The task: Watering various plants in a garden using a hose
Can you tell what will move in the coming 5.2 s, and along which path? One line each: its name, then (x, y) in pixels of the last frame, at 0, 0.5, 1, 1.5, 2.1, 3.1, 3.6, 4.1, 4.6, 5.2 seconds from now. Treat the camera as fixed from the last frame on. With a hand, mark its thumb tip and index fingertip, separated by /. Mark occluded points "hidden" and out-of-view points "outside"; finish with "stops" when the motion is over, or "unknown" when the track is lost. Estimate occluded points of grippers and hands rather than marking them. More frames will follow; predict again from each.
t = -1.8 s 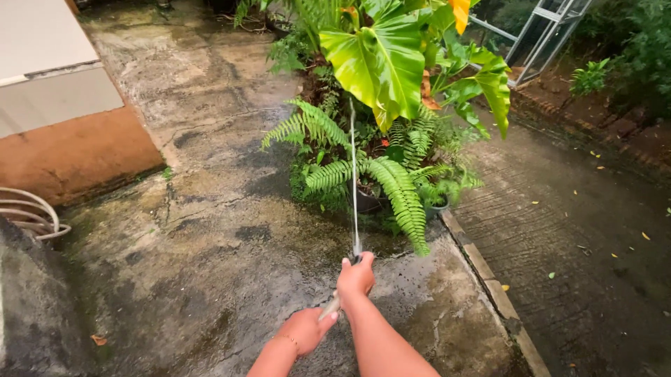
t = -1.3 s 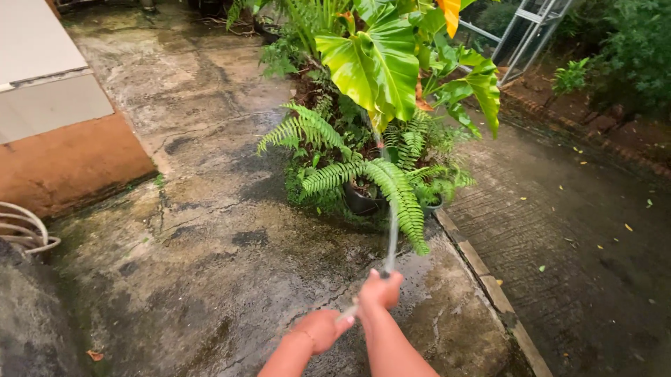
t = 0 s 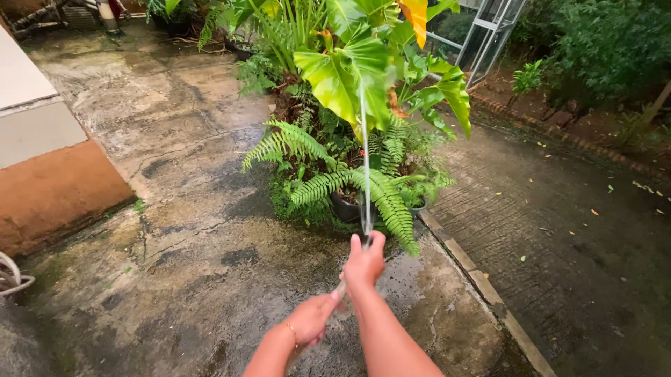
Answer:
beige garden hose with black tip: (340, 290) (358, 321) (357, 327) (344, 298) (341, 303) (350, 321) (349, 323) (342, 312) (347, 317) (349, 313)
left hand: (336, 294)/(344, 311) (353, 322)/(349, 352) (356, 326)/(351, 361) (339, 298)/(342, 325) (339, 302)/(338, 334) (346, 319)/(342, 349) (345, 319)/(344, 350) (338, 314)/(338, 343) (342, 316)/(340, 346) (345, 311)/(343, 341)
right hand: (357, 238)/(366, 239) (374, 284)/(381, 288) (368, 286)/(376, 290) (355, 251)/(362, 252) (354, 266)/(361, 267) (363, 283)/(367, 286) (371, 285)/(375, 289) (360, 274)/(366, 275) (367, 276)/(372, 280) (373, 275)/(379, 278)

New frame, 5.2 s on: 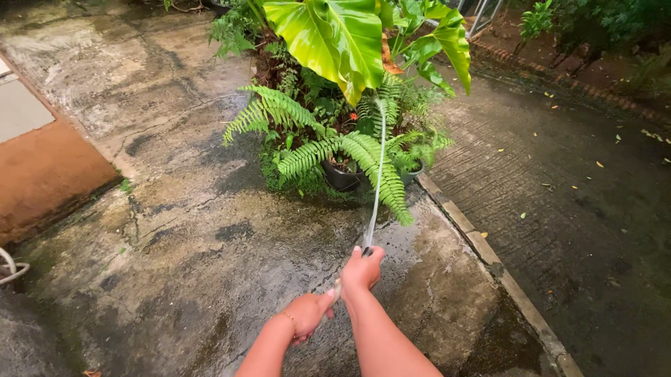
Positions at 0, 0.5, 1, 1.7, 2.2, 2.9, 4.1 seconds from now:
beige garden hose with black tip: (337, 290) (317, 308) (330, 296) (312, 304) (315, 284) (311, 244) (286, 244)
left hand: (331, 290)/(331, 318) (326, 257)/(324, 271) (352, 204)/(355, 194) (319, 232)/(321, 223) (321, 247)/(328, 244) (312, 247)/(316, 262) (283, 249)/(289, 259)
right hand: (361, 250)/(367, 252) (350, 244)/(358, 245) (342, 247)/(351, 245) (326, 238)/(336, 234) (339, 220)/(349, 221) (324, 200)/(335, 198) (289, 181)/(301, 177)

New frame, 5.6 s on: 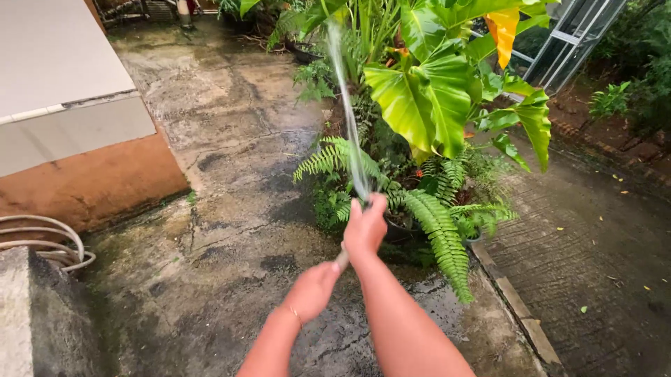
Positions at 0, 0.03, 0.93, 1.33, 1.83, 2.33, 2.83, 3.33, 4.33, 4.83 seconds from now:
beige garden hose with black tip: (342, 260) (340, 254) (359, 294) (353, 299) (364, 321) (371, 328) (356, 309) (357, 307) (365, 318) outside
left hand: (339, 265)/(338, 283) (337, 261)/(337, 278) (354, 296)/(343, 315) (347, 301)/(350, 321) (358, 322)/(355, 344) (368, 333)/(358, 354) (354, 310)/(343, 332) (353, 312)/(343, 331) (364, 322)/(351, 343) outside
right hand: (357, 202)/(367, 201) (357, 197)/(367, 196) (380, 247)/(389, 250) (372, 252)/(379, 256) (385, 275)/(393, 281) (387, 280)/(397, 284) (374, 261)/(383, 266) (375, 261)/(384, 267) (385, 274)/(393, 279) (421, 327)/(430, 332)

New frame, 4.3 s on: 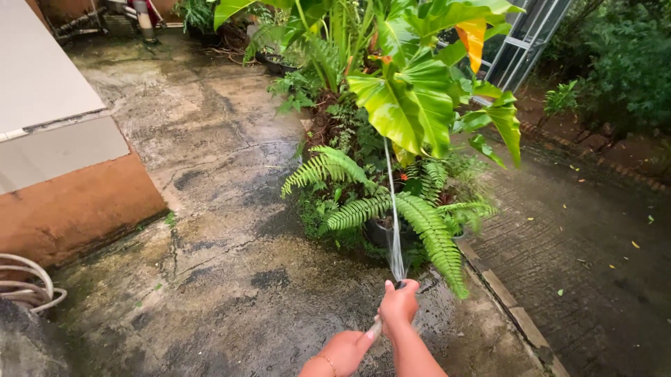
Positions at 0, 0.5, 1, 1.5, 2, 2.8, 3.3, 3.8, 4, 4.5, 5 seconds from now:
beige garden hose with black tip: (375, 329) outside outside outside outside outside outside outside outside outside outside
left hand: (375, 333)/(363, 356) outside outside outside outside outside outside outside outside outside outside
right hand: (391, 282)/(399, 286) (431, 331)/(440, 334) outside outside outside outside outside outside outside outside outside

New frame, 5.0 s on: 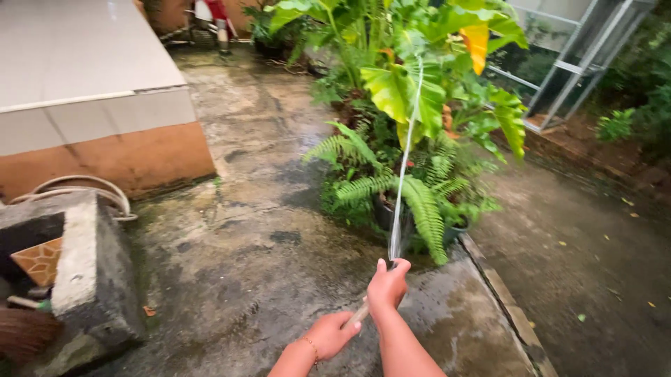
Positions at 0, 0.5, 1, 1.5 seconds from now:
beige garden hose with black tip: (359, 314) (334, 291) (317, 264) (244, 311)
left hand: (359, 326)/(352, 332) (327, 305)/(331, 301) (311, 252)/(310, 249) (214, 239)/(214, 243)
right hand: (383, 262)/(393, 266) (353, 235)/(362, 236) (337, 206)/(345, 208) (328, 185)/(335, 184)

